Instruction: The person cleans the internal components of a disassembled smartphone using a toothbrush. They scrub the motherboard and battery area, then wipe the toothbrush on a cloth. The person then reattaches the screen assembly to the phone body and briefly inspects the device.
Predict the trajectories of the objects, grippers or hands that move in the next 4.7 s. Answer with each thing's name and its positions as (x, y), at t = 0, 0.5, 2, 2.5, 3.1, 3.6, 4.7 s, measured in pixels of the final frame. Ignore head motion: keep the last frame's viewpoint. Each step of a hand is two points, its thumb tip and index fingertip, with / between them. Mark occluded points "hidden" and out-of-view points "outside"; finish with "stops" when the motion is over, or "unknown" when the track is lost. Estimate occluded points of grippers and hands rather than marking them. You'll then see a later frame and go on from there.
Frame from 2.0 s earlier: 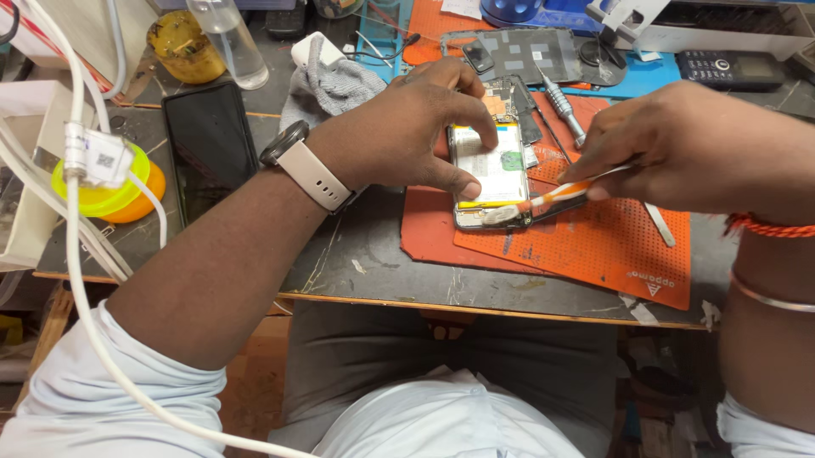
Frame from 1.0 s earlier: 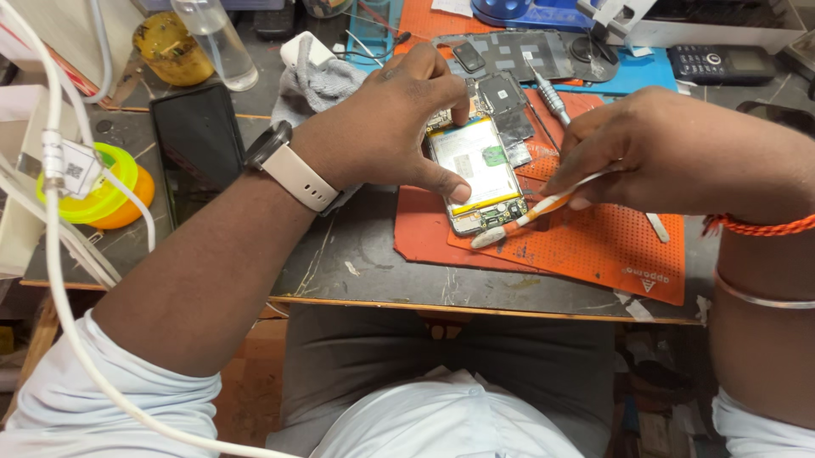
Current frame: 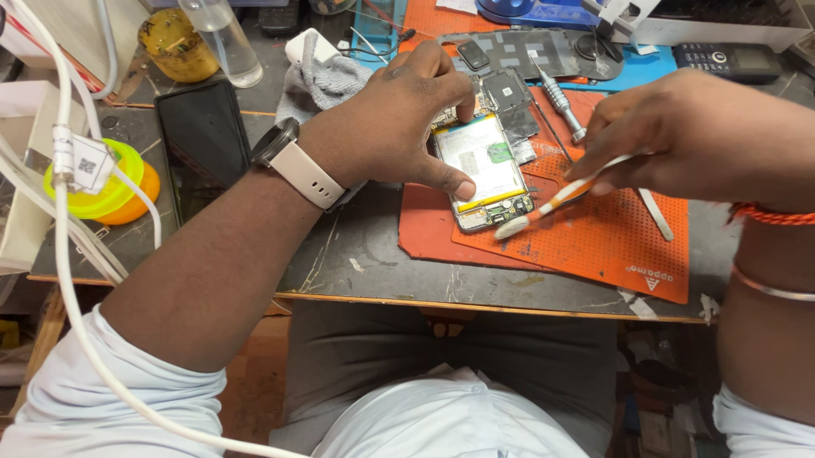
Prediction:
orange and white toothbrush: (576, 187) (573, 191) (550, 184) (542, 186) (563, 180) (581, 173) (572, 189)
left hand: (464, 210)/(462, 121) (466, 203)/(474, 80) (467, 201)/(460, 82) stops
right hand: (589, 200)/(561, 180) (593, 196)/(589, 169) (589, 184)/(597, 147) (582, 186)/(593, 155) (603, 180)/(618, 147) (606, 173)/(613, 143) (611, 197)/(631, 183)

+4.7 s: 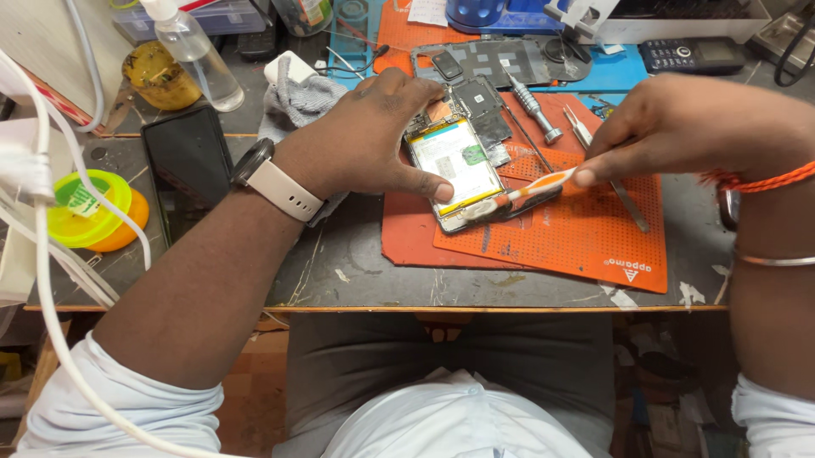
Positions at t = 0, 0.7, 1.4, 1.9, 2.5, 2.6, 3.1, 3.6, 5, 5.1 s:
orange and white toothbrush: (550, 182) (578, 170) (574, 169) (551, 185) (546, 191) (580, 161) (572, 51) (554, 75) (519, 102) (532, 103)
left hand: (445, 207)/(436, 90) (446, 209)/(437, 93) (448, 208)/(436, 92) (444, 211)/(436, 91) (445, 211)/(438, 94) (446, 208)/(439, 91) (454, 165)/(440, 8) (441, 148)/(452, 15) (442, 139)/(447, 8) (443, 139)/(448, 9)
right hand: (587, 186)/(607, 172) (600, 186)/(619, 168) (586, 185)/(610, 172) (594, 197)/(629, 183) (596, 197)/(626, 183) (606, 173)/(622, 158) (620, 56)/(615, 57) (592, 77)/(594, 63) (558, 108)/(561, 96) (562, 107)/(568, 91)

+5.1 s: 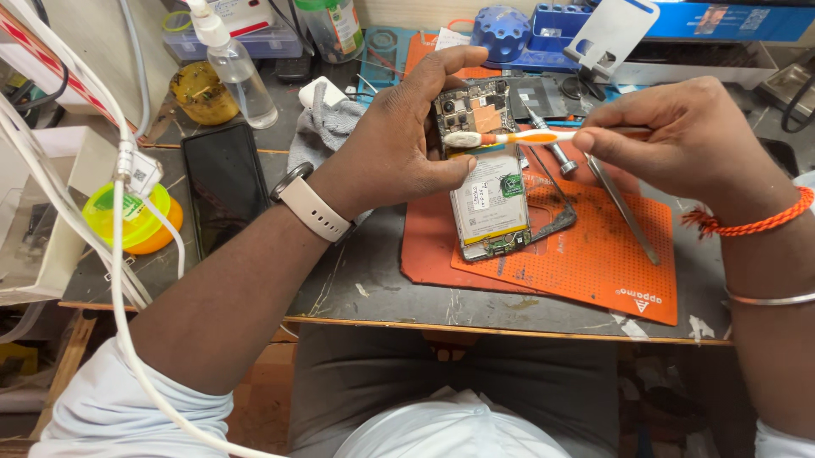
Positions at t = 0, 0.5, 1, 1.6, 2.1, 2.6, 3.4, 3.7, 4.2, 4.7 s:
orange and white toothbrush: (550, 137) (568, 126) (595, 106) (601, 82) (557, 95) (567, 82) (569, 81) (570, 85) (596, 82) (565, 117)
left hand: (469, 166)/(482, 52) (471, 168)/(484, 61) (472, 165)/(486, 60) (475, 169)/(484, 44) (480, 168)/(483, 28) (476, 167)/(458, 1) (481, 165)/(462, 1) (482, 165)/(460, 5) (474, 168)/outside (477, 165)/outside
right hand: (579, 143)/(584, 129) (600, 127)/(602, 118) (612, 105)/(617, 102) (616, 85)/(620, 87) (587, 100)/(600, 91) (599, 87)/(614, 85) (606, 88)/(622, 78) (611, 90)/(626, 82) (616, 82)/(629, 85) (598, 118)/(614, 107)

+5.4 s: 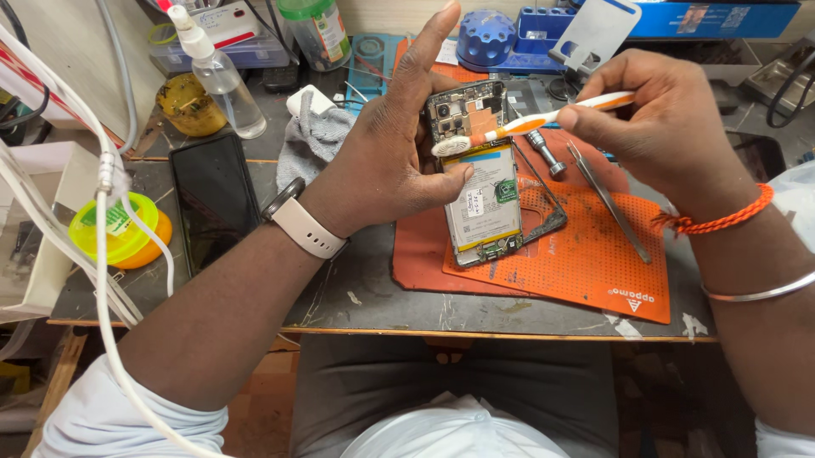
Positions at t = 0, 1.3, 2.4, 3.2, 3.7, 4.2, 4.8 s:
orange and white toothbrush: (535, 121) (584, 99) (644, 52) (572, 74) (575, 56) (558, 50) (493, 110)
opened smartphone with exposed battery: (476, 177) (481, 178) (469, 184) (464, 199) stops
clear spray bottle: (227, 89) (227, 89) (227, 89) outside (203, 35) (399, 81) (419, 94)
left hand: (463, 172)/(444, 6) (465, 177)/(454, 15) (454, 172)/(443, 43) outside outside (377, 8)/outside (413, 46)/(411, 125)
right hand: (572, 120)/(587, 110) (602, 95)/(616, 88) (681, 54)/(687, 58) (617, 60)/(627, 58) (607, 81)/(623, 65) (589, 96)/(598, 70) (519, 165)/(509, 114)

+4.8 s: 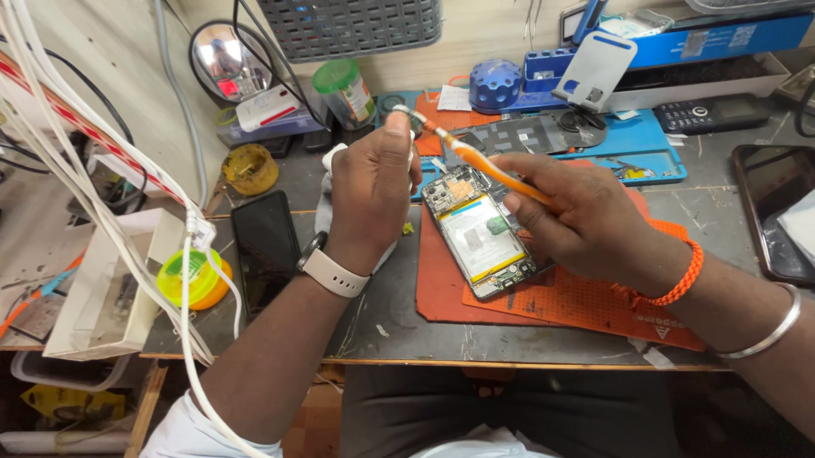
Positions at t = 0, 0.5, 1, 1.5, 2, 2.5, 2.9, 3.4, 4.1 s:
orange and white toothbrush: (478, 159) (473, 177) (475, 179) (537, 122) (591, 207) (574, 236) (575, 231) (555, 242) (561, 243)
clear spray bottle: (410, 155) (366, 164) (329, 171) (297, 177) stops
left hand: (400, 120)/(411, 177) (401, 127)/(400, 172) (393, 127)/(399, 174) (254, 89)/(245, 109) (335, 134)/(288, 109) (476, 263)/(476, 220) stops
right hand: (504, 203)/(493, 160) (498, 218)/(483, 175) (499, 222)/(485, 177) (580, 135)/(553, 137) (635, 200)/(622, 193) (611, 224)/(599, 216) (603, 220)/(599, 211) (594, 232)/(584, 222) (600, 233)/(590, 225)

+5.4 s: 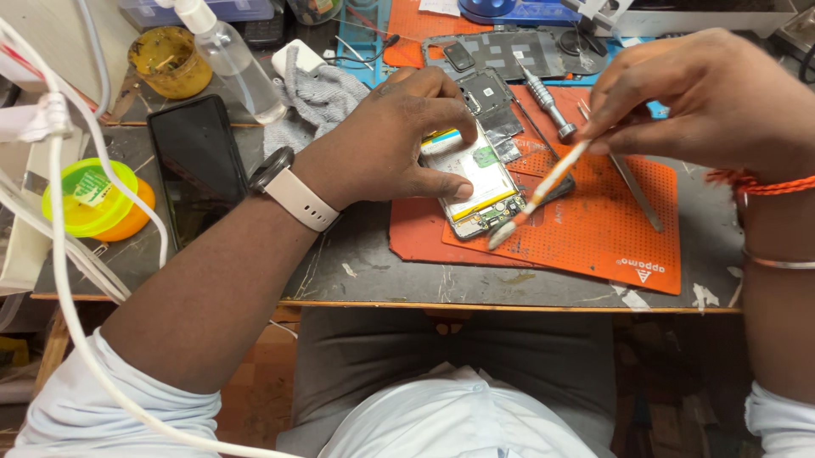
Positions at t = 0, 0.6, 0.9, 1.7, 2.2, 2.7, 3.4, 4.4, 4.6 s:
orange and white toothbrush: (564, 165) (535, 175) (552, 169) (572, 160) (574, 159) (579, 153) (562, 161) (564, 170) (578, 159)
left hand: (463, 202)/(464, 145) (464, 201)/(466, 144) (462, 204)/(465, 144) (462, 205)/(466, 145) (463, 205)/(466, 147) (463, 205)/(467, 147) (463, 205)/(468, 145) (463, 170)/(456, 100) (452, 158)/(417, 76)
right hand: (591, 157)/(585, 137) (572, 172)/(567, 147) (592, 161)/(584, 141) (596, 150)/(591, 130) (605, 151)/(598, 132) (611, 140)/(604, 122) (602, 153)/(605, 133) (617, 163)/(612, 144) (612, 151)/(616, 136)

